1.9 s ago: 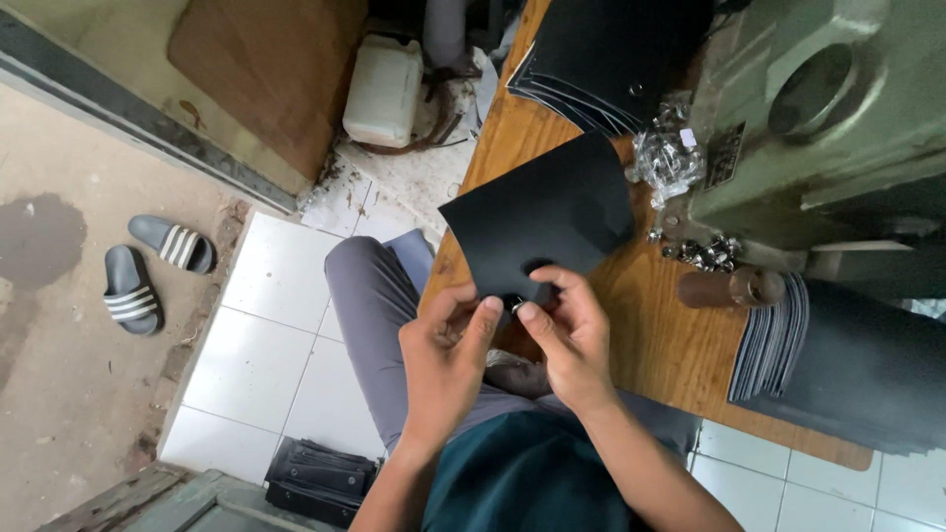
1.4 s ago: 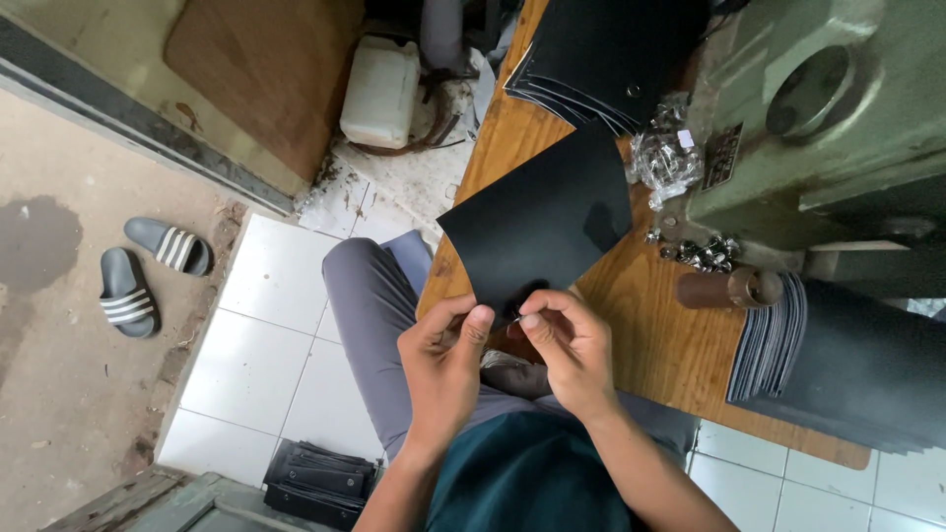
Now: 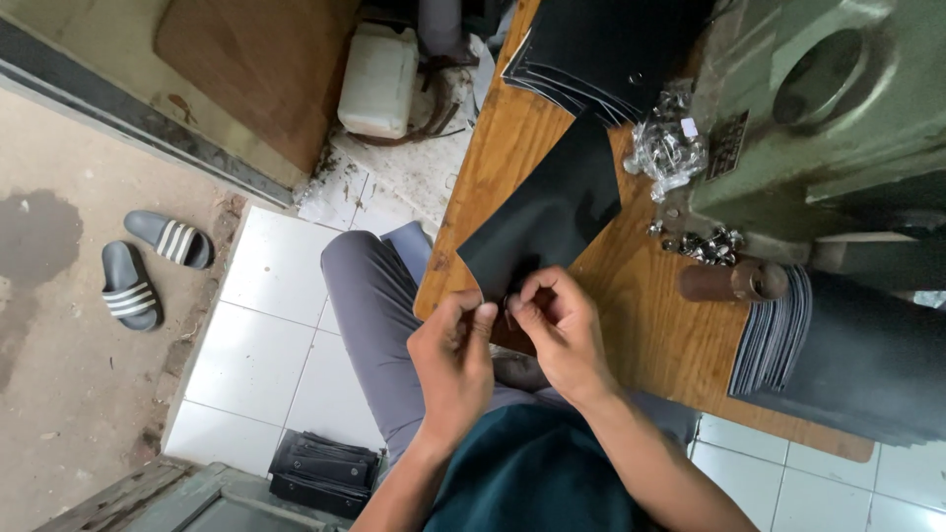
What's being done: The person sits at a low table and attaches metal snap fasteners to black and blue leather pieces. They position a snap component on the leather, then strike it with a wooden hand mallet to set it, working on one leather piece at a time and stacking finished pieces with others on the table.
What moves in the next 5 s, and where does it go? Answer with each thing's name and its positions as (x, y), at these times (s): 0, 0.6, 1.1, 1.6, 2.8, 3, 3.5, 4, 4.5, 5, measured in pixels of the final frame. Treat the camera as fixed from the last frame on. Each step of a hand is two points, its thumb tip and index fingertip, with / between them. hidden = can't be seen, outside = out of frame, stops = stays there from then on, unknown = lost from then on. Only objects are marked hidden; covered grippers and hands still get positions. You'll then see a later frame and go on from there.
black and blue leather piece: (544, 211) (543, 210) (533, 213) (535, 217) (519, 278) (522, 275) (506, 243) (528, 203) stops
metal snap fastener: (508, 301) (504, 300) (506, 301) (523, 319) (586, 311) (586, 313) (603, 318) (580, 340) (574, 350) (578, 352)
left hand: (487, 296)/(493, 321) (480, 294)/(492, 306) (479, 298)/(496, 312) (476, 299)/(491, 294) (414, 274)/(439, 278) (407, 273)/(434, 275) (457, 304)/(482, 305) (570, 347)/(569, 314) (563, 335)/(567, 337) (563, 342)/(570, 335)
right hand: (512, 301)/(522, 302) (506, 298)/(504, 295) (511, 295)/(526, 296) (524, 320)/(528, 311) (598, 313)/(595, 301) (599, 315)/(597, 302) (612, 323)/(614, 319) (591, 334)/(592, 324) (578, 346)/(583, 341) (577, 355)/(586, 343)

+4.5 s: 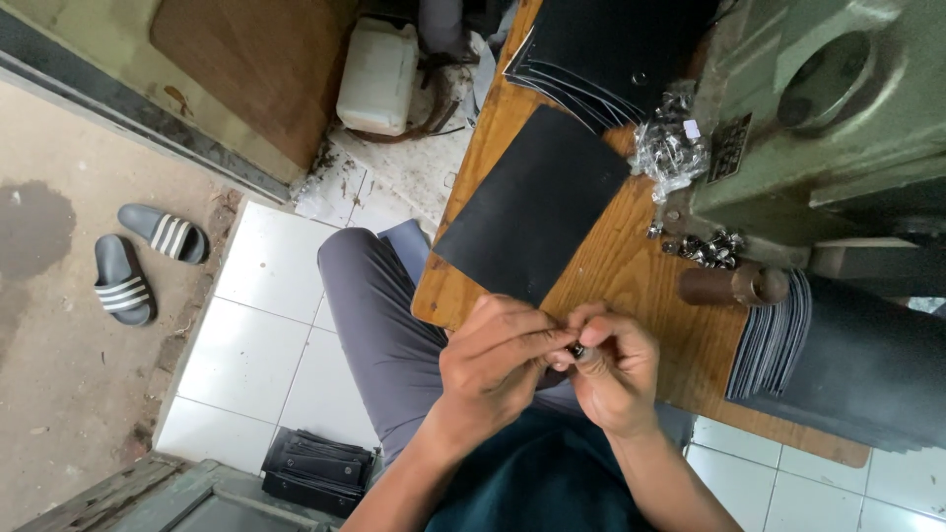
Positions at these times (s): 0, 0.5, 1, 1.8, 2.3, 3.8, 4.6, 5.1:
black and blue leather piece: (532, 202) (532, 202) (535, 206) (434, 213) (413, 213) (445, 230) (493, 203) (501, 209)
metal snap fastener: (576, 350) (581, 353) (570, 299) (483, 302) (432, 296) (457, 306) (498, 312) (507, 320)
left hand: (567, 335)/(571, 337) (566, 342)/(573, 335) (490, 275)/(432, 232) (361, 266)/(374, 265) (388, 281)/(405, 276) (401, 291)/(434, 330) (463, 307)/(464, 323) (459, 309)/(472, 328)
right hand: (580, 346)/(584, 341) (579, 355)/(588, 344) (576, 298)/(573, 294) (485, 301)/(485, 301) (432, 292)/(434, 293) (456, 296)/(489, 228) (499, 311)/(562, 225) (510, 323)/(511, 313)

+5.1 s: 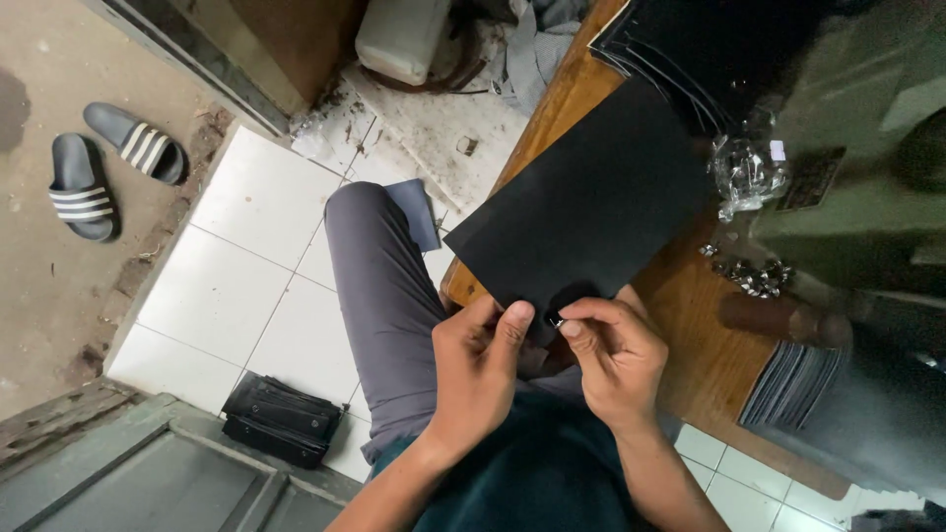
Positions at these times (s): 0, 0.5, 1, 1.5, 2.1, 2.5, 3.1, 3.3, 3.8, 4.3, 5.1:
black and blue leather piece: (584, 207) (606, 200) (592, 210) (547, 216) (590, 250) (573, 398) (554, 406) (556, 407) (573, 382) (594, 365) (601, 246)
metal snap fastener: (559, 322) (565, 326) (561, 314) (574, 310) (600, 324) (560, 342) (555, 339) (560, 342) (568, 315) (555, 297) (533, 287)
left hand: (525, 308)/(531, 327) (539, 322)/(539, 317) (539, 311)/(535, 332) (542, 320)/(541, 348) (565, 319)/(580, 304) (540, 356)/(537, 339) (531, 335)/(528, 341) (540, 343)/(536, 340) (557, 311)/(554, 331) (545, 293)/(540, 322) (488, 295)/(522, 269)
right hand: (562, 325)/(564, 315) (570, 329)/(571, 321) (566, 321)/(577, 304) (580, 320)/(589, 304) (649, 338)/(606, 303) (585, 352)/(577, 315) (570, 354)/(565, 358) (574, 351)/(567, 354) (580, 320)/(582, 338) (585, 303)/(575, 299) (660, 331)/(666, 283)

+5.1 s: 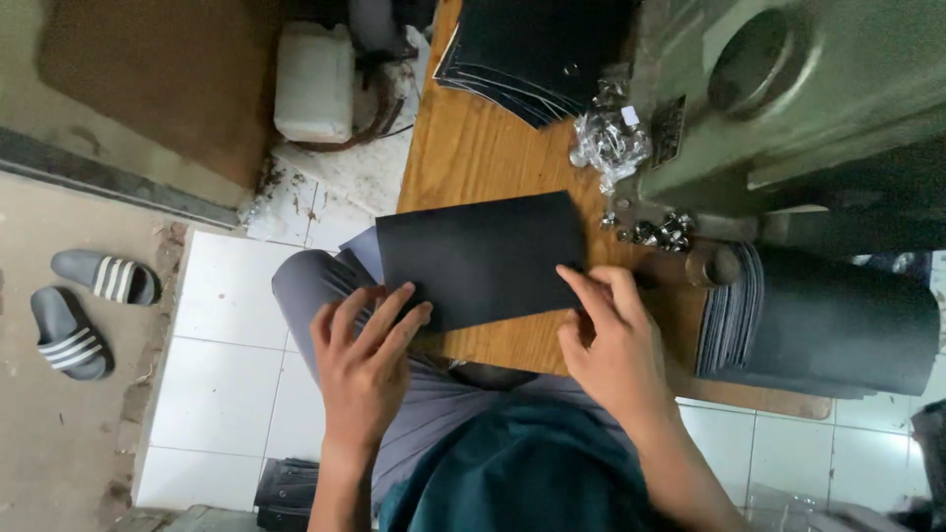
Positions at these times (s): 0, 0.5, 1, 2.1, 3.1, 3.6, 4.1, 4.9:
black and blue leather piece: (480, 260) (472, 260) (483, 258) (483, 258) (483, 258) (475, 256) (463, 256) (443, 265)
metal snap fastener: (429, 316) (420, 313) (420, 313) (420, 313) (420, 313) hidden hidden (353, 271)
metal snap fastener: hidden hidden hidden (576, 328) (580, 325) (576, 299) (554, 283) (543, 327)
left hand: (403, 332)/(422, 301) (571, 247)/(572, 234) (601, 231)/(598, 212) (578, 327)/(576, 321) (562, 336)/(570, 309) (504, 307)/(492, 213) (488, 306)/(475, 247) (467, 329)/(482, 351)
right hand: (575, 318)/(562, 273) (591, 295)/(590, 281) (590, 300)/(588, 291) (572, 333)/(564, 316) (589, 329)/(579, 309) (570, 311)/(574, 293) (550, 290)/(555, 283) (548, 334)/(547, 323)

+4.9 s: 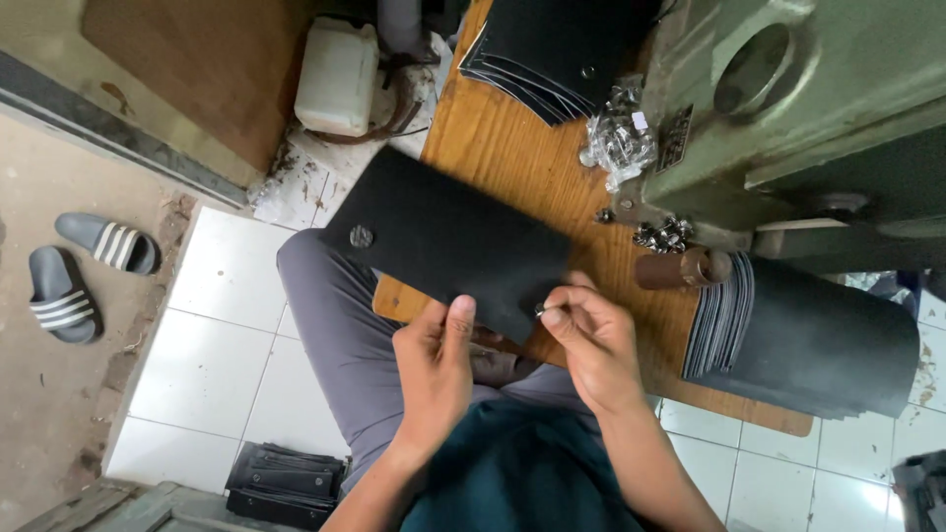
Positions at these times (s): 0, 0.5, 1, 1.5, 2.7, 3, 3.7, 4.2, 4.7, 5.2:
black and blue leather piece: (448, 241) (467, 223) (469, 226) (479, 224) (466, 308) (461, 306) (488, 264) (478, 274) (480, 271) (492, 275)
metal snap fastener: (361, 236) (386, 231) (397, 230) (422, 231) (388, 302) (393, 302) (424, 275) stops
metal snap fastener: (541, 312) (534, 333) (536, 341) (526, 336) (520, 239) (516, 233) (517, 192) (517, 192) hidden hidden
brown cylindrical hand mallet: (681, 269) (681, 269) (681, 269) (681, 269) hidden hidden (689, 261) (551, 262) (423, 257) (432, 272)
left hand: (467, 303)/(479, 328) (485, 313)/(488, 333) (484, 318)/(495, 350) (496, 317)/(498, 360) (312, 293)/(341, 314) (374, 302)/(369, 346) (402, 291)/(383, 271) (435, 306)/(401, 268) (425, 300)/(395, 273) (424, 302)/(405, 281)
right hand: (545, 320)/(545, 308) (530, 338)/(535, 329) (531, 344)/(535, 335) (523, 339)/(539, 318) (526, 253)/(541, 236) (511, 263)/(505, 238) (672, 250)/(705, 240) (521, 247)/(538, 217) (373, 259)/(380, 251) (385, 291)/(389, 277)

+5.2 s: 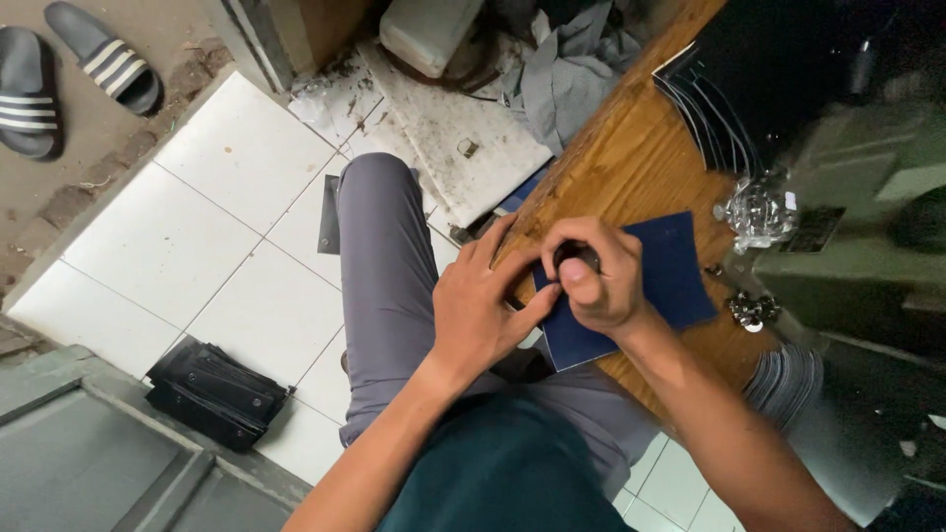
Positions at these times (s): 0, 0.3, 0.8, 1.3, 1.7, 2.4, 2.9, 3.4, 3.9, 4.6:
black and blue leather piece: (630, 288) (622, 292) (625, 285) (616, 258) (614, 258) (617, 266) (619, 266) (623, 261) (626, 263) (627, 275)
brown cylindrical hand mallet: (573, 259) (623, 257) (620, 244) (604, 238) (605, 229) (607, 236) (606, 238) (588, 246) (608, 254) (653, 252)
left hand: (554, 283)/(542, 254) (549, 285)/(557, 237) (552, 280)/(511, 230) (546, 274)/(511, 230) (542, 272)/(529, 254) (545, 273)/(534, 251) (545, 275)/(534, 250) (545, 286)/(499, 232) (550, 297)/(537, 247) (557, 296)/(542, 238)
right hand: (561, 260)/(541, 245) (667, 233)/(625, 234) (673, 206)/(662, 222) (663, 203)/(654, 218) (660, 183)/(647, 198) (663, 191)/(650, 207) (663, 194)/(649, 209) (639, 208)/(630, 220) (643, 202)/(636, 215) (649, 216)/(640, 232)

